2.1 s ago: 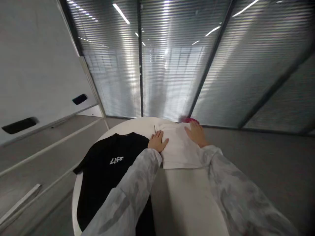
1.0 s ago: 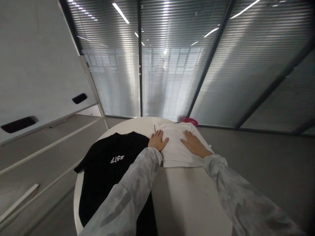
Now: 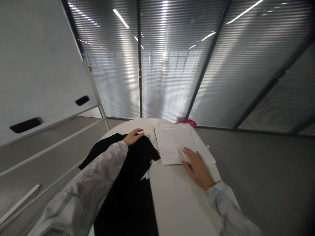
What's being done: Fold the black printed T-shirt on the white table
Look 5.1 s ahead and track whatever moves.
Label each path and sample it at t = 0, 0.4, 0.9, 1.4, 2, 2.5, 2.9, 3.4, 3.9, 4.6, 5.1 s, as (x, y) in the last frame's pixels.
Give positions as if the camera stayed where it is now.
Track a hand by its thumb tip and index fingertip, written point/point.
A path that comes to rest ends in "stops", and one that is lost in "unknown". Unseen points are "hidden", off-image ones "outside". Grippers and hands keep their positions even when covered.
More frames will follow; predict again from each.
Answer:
black printed T-shirt: (126, 178) (117, 183) (111, 182) (138, 162) (141, 164) (140, 163) (141, 158) (140, 156) (145, 165) (146, 166) (148, 171)
left hand: (170, 134)/(170, 131) (134, 143)/(128, 141) (129, 136)/(125, 139) (149, 128)/(146, 124) (153, 185)/(155, 183) (153, 171)/(157, 170) (152, 166)/(154, 164) (133, 156)/(134, 156) (143, 173)/(140, 180) (139, 184)/(134, 187) (137, 149)/(133, 149)
right hand: (211, 163)/(209, 151) (175, 146)/(177, 138) (180, 128)/(181, 128) (199, 119)/(199, 115) (183, 191)/(182, 187) (171, 211)/(171, 184) (179, 175)/(177, 174) (198, 161)/(193, 161) (209, 183)/(216, 194) (210, 169)/(212, 170) (211, 141)/(214, 143)

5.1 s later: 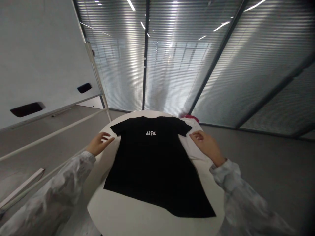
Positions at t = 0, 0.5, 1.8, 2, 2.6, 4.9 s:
black printed T-shirt: (152, 161) (153, 161) (150, 151) (151, 149) (150, 149) (147, 160)
left hand: (141, 139)/(136, 138) (150, 127)/(146, 126) (145, 169)/(148, 169) (148, 158)/(149, 157) (151, 166)/(154, 164) (147, 129)/(141, 129)

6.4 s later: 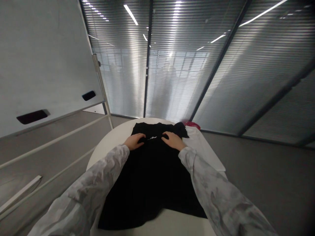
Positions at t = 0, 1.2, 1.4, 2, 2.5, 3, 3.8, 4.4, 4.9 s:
black printed T-shirt: (154, 172) (150, 172) (151, 172) (150, 175) (149, 174) (141, 169) (151, 170) stops
left hand: (170, 144)/(172, 138) (157, 167)/(158, 161) (152, 175)/(153, 175) (161, 191)/(159, 186) (152, 196)/(153, 196) (145, 185)/(146, 187) (161, 192)/(158, 189) (165, 182)/(164, 186) (168, 206)/(166, 197)
right hand: (190, 138)/(190, 135) (178, 124)/(181, 124) (176, 132)/(180, 131) (170, 130)/(172, 128) (167, 130)/(168, 128) (160, 123)/(160, 122) (170, 127)/(171, 126) (171, 120)/(172, 119) (175, 123)/(176, 120)

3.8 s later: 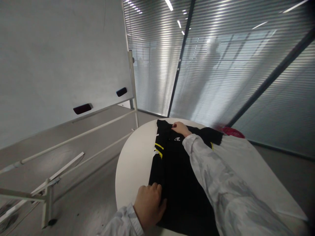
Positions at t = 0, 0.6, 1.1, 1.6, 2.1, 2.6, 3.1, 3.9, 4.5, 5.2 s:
black printed T-shirt: (180, 174) (181, 173) (182, 174) (183, 175) (180, 175) (177, 170) (178, 169) (177, 169) (183, 176) (185, 169)
left hand: (192, 203)/(187, 198) (196, 195)/(195, 198) (199, 222)/(196, 211) (207, 227)/(205, 223) (196, 224)/(202, 191) (194, 220)/(201, 191) (192, 220)/(201, 191) (192, 219)/(201, 190) (191, 228)/(202, 200) (190, 162)/(188, 153)
right hand: (200, 129)/(200, 128) (202, 121)/(203, 121) (206, 125)/(207, 122) (198, 139)/(197, 131) (194, 132)/(193, 128) (192, 125)/(193, 125) (192, 123)/(190, 123) (189, 126)/(190, 120) (191, 134)/(194, 127) (240, 137)/(249, 134)

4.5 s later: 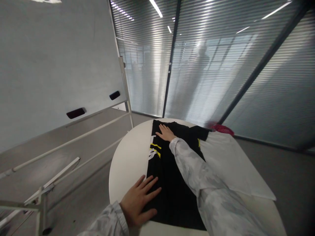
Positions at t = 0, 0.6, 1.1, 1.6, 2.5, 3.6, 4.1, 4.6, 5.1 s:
black printed T-shirt: (173, 172) (175, 166) (176, 167) (168, 168) (164, 166) (165, 165) (168, 161) (169, 159) (171, 156)
left hand: (180, 218)/(190, 192) (180, 159)/(179, 151) (182, 155)/(181, 147) (181, 155)/(181, 147) (188, 164)/(187, 164) (186, 139)/(184, 139) (188, 130)/(183, 130) (183, 126)/(181, 124) (198, 127)/(196, 125)
right hand: (183, 133)/(185, 127) (226, 133)/(234, 130) (222, 127)/(222, 125) (194, 132)/(195, 129) (200, 194)/(193, 175) (197, 182)/(193, 173) (194, 182)/(190, 165) stops

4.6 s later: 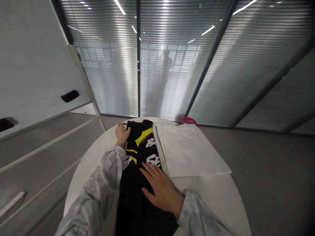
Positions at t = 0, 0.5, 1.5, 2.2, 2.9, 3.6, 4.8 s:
black printed T-shirt: (138, 173) (141, 169) (147, 161) (140, 165) (139, 166) (139, 167) (129, 185)
left hand: (155, 128)/(153, 125) (171, 126)/(169, 125) (181, 116)/(178, 118) (165, 128)/(162, 127) (168, 127)/(169, 126) (167, 127)/(169, 123) outside
right hand: (171, 193)/(166, 171) (170, 194)/(166, 171) (171, 193)/(169, 170) (171, 195)/(169, 170) (169, 195)/(170, 169) (168, 196)/(170, 168) outside/(188, 232)

